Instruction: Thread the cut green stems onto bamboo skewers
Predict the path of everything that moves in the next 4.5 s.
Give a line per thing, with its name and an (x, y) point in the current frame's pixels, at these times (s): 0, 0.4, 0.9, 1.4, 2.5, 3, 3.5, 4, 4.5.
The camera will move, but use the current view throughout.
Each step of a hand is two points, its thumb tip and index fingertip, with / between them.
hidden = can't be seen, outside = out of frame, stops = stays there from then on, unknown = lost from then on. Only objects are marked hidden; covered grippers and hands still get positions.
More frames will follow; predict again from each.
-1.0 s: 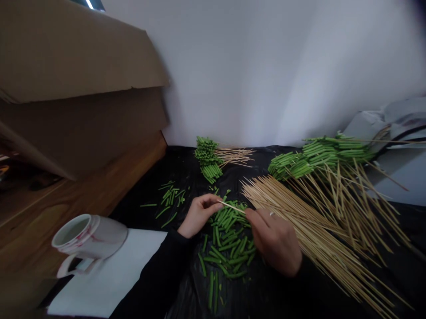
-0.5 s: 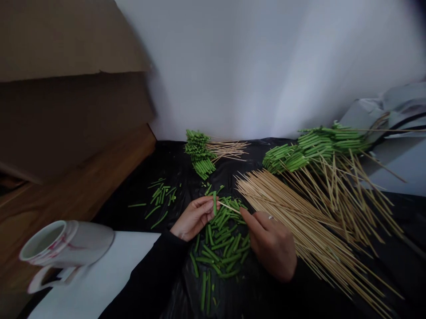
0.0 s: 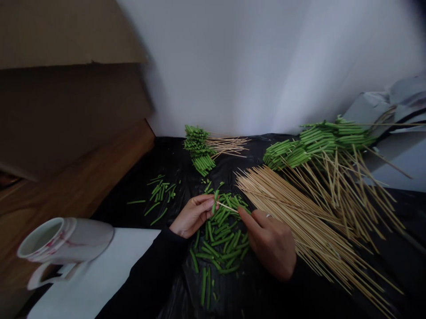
bamboo skewer: (234, 211) (233, 211) (233, 212) (236, 211) (237, 214) (236, 214) (231, 215) (233, 214) (245, 202)
cut green stem: (215, 202) (215, 202) (217, 204) (219, 202) (221, 205) (221, 205) (234, 216) (227, 212) hidden
left hand: (217, 202)/(218, 199) (217, 203)/(217, 199) (220, 205)/(220, 202) (220, 203)/(220, 202) (223, 206)/(222, 206) (224, 206)/(223, 209) (235, 219)/(232, 215) (227, 209)/(225, 208) (220, 206)/(215, 203)
right hand: (252, 221)/(238, 209) (252, 222)/(238, 210) (250, 223)/(238, 213) (252, 220)/(241, 214) (252, 223)/(240, 218) (252, 224)/(240, 220) (241, 223)/(234, 220) (249, 223)/(236, 216) (257, 212)/(249, 205)

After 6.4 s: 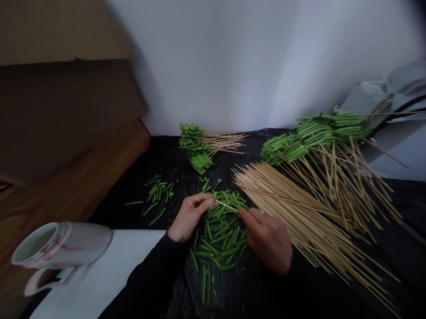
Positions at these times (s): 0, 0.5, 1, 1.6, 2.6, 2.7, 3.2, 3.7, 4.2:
cut green stem: (213, 199) (213, 198) (213, 201) (213, 197) (212, 199) (212, 199) (212, 201) (213, 205) (222, 211)
left hand: (216, 200)/(217, 203) (215, 200)/(215, 198) (216, 202)/(217, 202) (215, 199)/(217, 192) (214, 200)/(213, 196) (214, 200)/(214, 197) (215, 201)/(214, 198) (216, 203)/(216, 203) (225, 210)/(224, 211)

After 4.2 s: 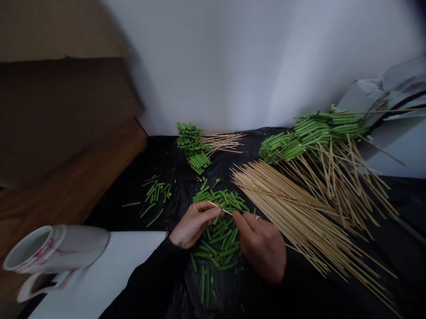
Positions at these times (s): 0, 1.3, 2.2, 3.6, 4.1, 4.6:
bamboo skewer: (228, 213) (238, 197) (232, 203) (230, 207) stops
cut green stem: (220, 211) (240, 204) (235, 212) stops
left hand: (223, 210)/(222, 211) (215, 207)/(214, 208) (207, 198)/(210, 190) (207, 197)/(209, 193) stops
right hand: (243, 222)/(232, 214) (252, 208)/(245, 203) (250, 214)/(240, 208) (247, 217)/(237, 211) stops

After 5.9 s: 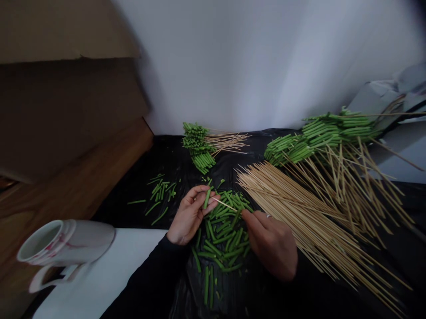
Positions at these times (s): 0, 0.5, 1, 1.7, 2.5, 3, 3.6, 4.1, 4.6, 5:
bamboo skewer: (233, 209) (231, 211) (223, 223) (236, 212) (235, 207) (235, 207) (234, 209) (234, 211) (233, 212) (230, 213)
cut green stem: (237, 216) (235, 218) (228, 233) (240, 218) (240, 211) (240, 212) (239, 215) (240, 215) (238, 217) (236, 217)
cut green stem: (207, 198) (198, 201) (223, 229) (226, 213) (210, 198) (212, 198) (213, 201) (217, 202) (220, 206) (233, 214)
left hand: (209, 194)/(208, 189) (197, 188)/(209, 184) (200, 193)/(238, 195) (232, 212)/(235, 207) (212, 196)/(214, 192) (214, 199)/(214, 194) (215, 198)/(216, 197) (220, 200)/(220, 205) (224, 205)/(226, 212) (235, 216)/(235, 219)
right hand: (251, 221)/(241, 213) (246, 222)/(238, 214) (239, 227)/(228, 218) (244, 219)/(236, 217) (251, 218)/(240, 208) (253, 219)/(241, 210) (252, 221)/(241, 212) (252, 223)/(241, 218) (248, 223)/(240, 224) (243, 224)/(237, 228)

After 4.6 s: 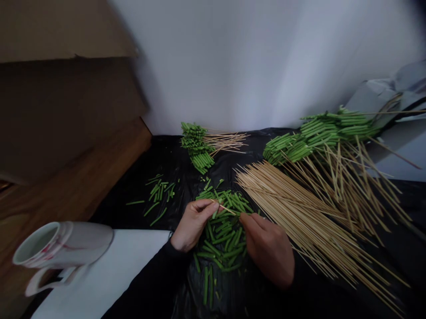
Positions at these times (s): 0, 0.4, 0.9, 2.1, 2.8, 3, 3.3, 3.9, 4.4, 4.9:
bamboo skewer: (232, 212) (228, 213) (238, 199) (234, 202) (233, 203) (233, 203) (233, 204) (230, 208) stops
cut green stem: (218, 206) (232, 214) hidden hidden hidden hidden hidden hidden hidden hidden
cut green stem: hidden hidden hidden hidden hidden hidden (203, 197) (208, 203) stops
left hand: (222, 205)/(224, 212) (234, 216)/(234, 219) (203, 192)/(204, 190) (202, 198)/(203, 196) (204, 200)/(202, 201) (205, 204)/(204, 202) (203, 198)/(203, 199) (208, 200)/(212, 196) (207, 198)/(208, 194) (207, 199)/(208, 194)
right hand: (246, 223)/(238, 224) (242, 224)/(235, 228) (253, 211)/(246, 211) (250, 214)/(243, 211) (250, 214)/(242, 211) (249, 215)/(242, 212) (249, 215)/(241, 213) (248, 220)/(239, 217) stops

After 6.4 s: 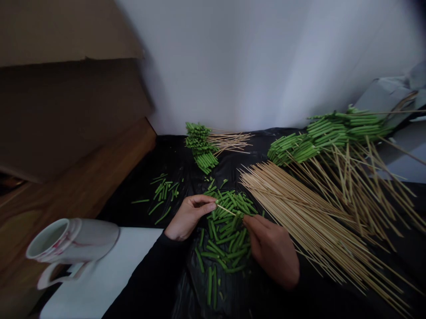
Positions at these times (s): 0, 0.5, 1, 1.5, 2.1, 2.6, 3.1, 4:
bamboo skewer: (233, 214) (229, 215) (241, 202) (239, 202) (238, 203) (238, 203) (235, 209) (234, 210)
cut green stem: (215, 206) (231, 215) (243, 205) (241, 206) (240, 206) (240, 207) (237, 213) (236, 214)
left hand: (218, 206)/(216, 202) (232, 220)/(230, 216) (213, 198)/(213, 200) (223, 213)/(220, 208) (223, 223)/(224, 219) (215, 201)/(216, 195) stops
right hand: (252, 226)/(240, 223) (247, 229)/(237, 230) (255, 213)/(248, 212) (255, 214)/(247, 212) (254, 215)/(246, 212) (254, 216)/(246, 215) (251, 220)/(242, 218) (252, 222)/(242, 220)

